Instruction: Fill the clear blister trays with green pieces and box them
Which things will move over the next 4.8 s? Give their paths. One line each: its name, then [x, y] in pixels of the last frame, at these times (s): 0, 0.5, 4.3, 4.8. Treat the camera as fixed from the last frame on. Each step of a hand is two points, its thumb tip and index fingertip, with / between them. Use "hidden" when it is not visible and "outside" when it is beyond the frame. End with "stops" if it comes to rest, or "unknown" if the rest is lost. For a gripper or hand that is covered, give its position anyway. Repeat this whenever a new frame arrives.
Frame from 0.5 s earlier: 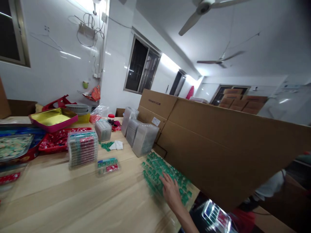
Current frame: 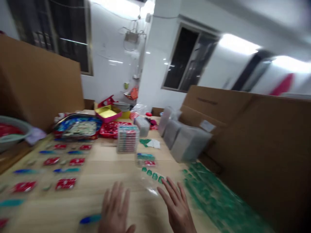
clear blister insert with green pieces: [152, 179] [95, 187] [147, 158] [147, 158]
clear blister insert with green pieces: hidden hidden [162, 180] [116, 193]
clear tray with red packet and blue tool: [63, 181] [63, 181] hidden [150, 159]
right hand: [171, 201]/[158, 190] [114, 200]/[120, 181] [179, 188]/[177, 184] [133, 196]/[134, 184]

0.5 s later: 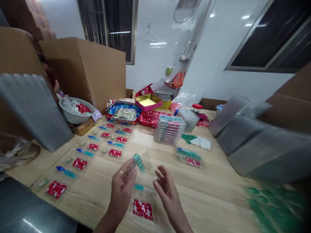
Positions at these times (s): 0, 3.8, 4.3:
clear blister insert with green pieces: [141, 163] [194, 155] [194, 155]
clear blister insert with green pieces: hidden [212, 186] [156, 176]
clear tray with red packet and blue tool: [113, 151] hidden [195, 158]
right hand: [156, 181]/[161, 167] [248, 207]/[242, 201] [174, 186]/[174, 175]

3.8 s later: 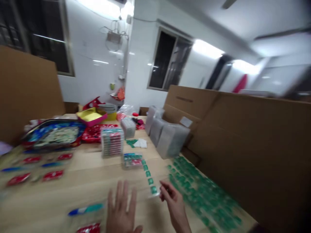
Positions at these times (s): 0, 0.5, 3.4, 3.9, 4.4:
clear blister insert with green pieces: [147, 179] [98, 204] [135, 157] stops
clear blister insert with green pieces: hidden hidden [179, 188] [179, 187] [147, 185]
right hand: [161, 185]/[160, 182] [116, 203]/[118, 189] [188, 185]/[192, 180] [175, 187]/[182, 169] [138, 199]/[145, 161]

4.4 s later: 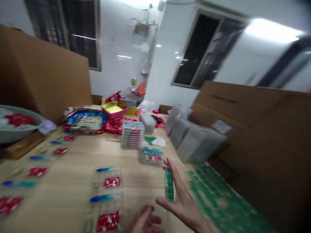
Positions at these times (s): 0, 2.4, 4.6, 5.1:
clear blister insert with green pieces: [168, 184] [102, 217] stops
clear blister insert with green pieces: hidden [156, 176] [110, 174] [108, 174]
right hand: [157, 195]/[167, 160] [149, 184]/[161, 163] [141, 189]/[142, 181] [117, 172]/[118, 175]

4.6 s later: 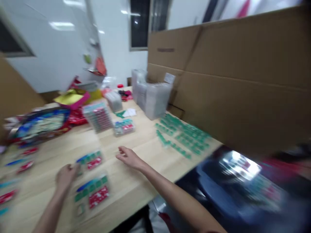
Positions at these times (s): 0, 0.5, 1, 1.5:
clear tray with red packet and blue tool: [93, 196] [93, 196] [95, 199] [118, 155]
clear tray with red packet and blue tool: [90, 162] [87, 163] [94, 195] [118, 153]
clear blister insert with green pieces: [89, 159] [86, 160] [93, 192] [116, 149]
left hand: [77, 164]/[75, 170] [72, 165]/[71, 170] [75, 204]/[79, 198] [104, 155]/[102, 149]
right hand: [116, 156]/[116, 150] [94, 154]/[96, 156] [108, 181]/[107, 175] unknown

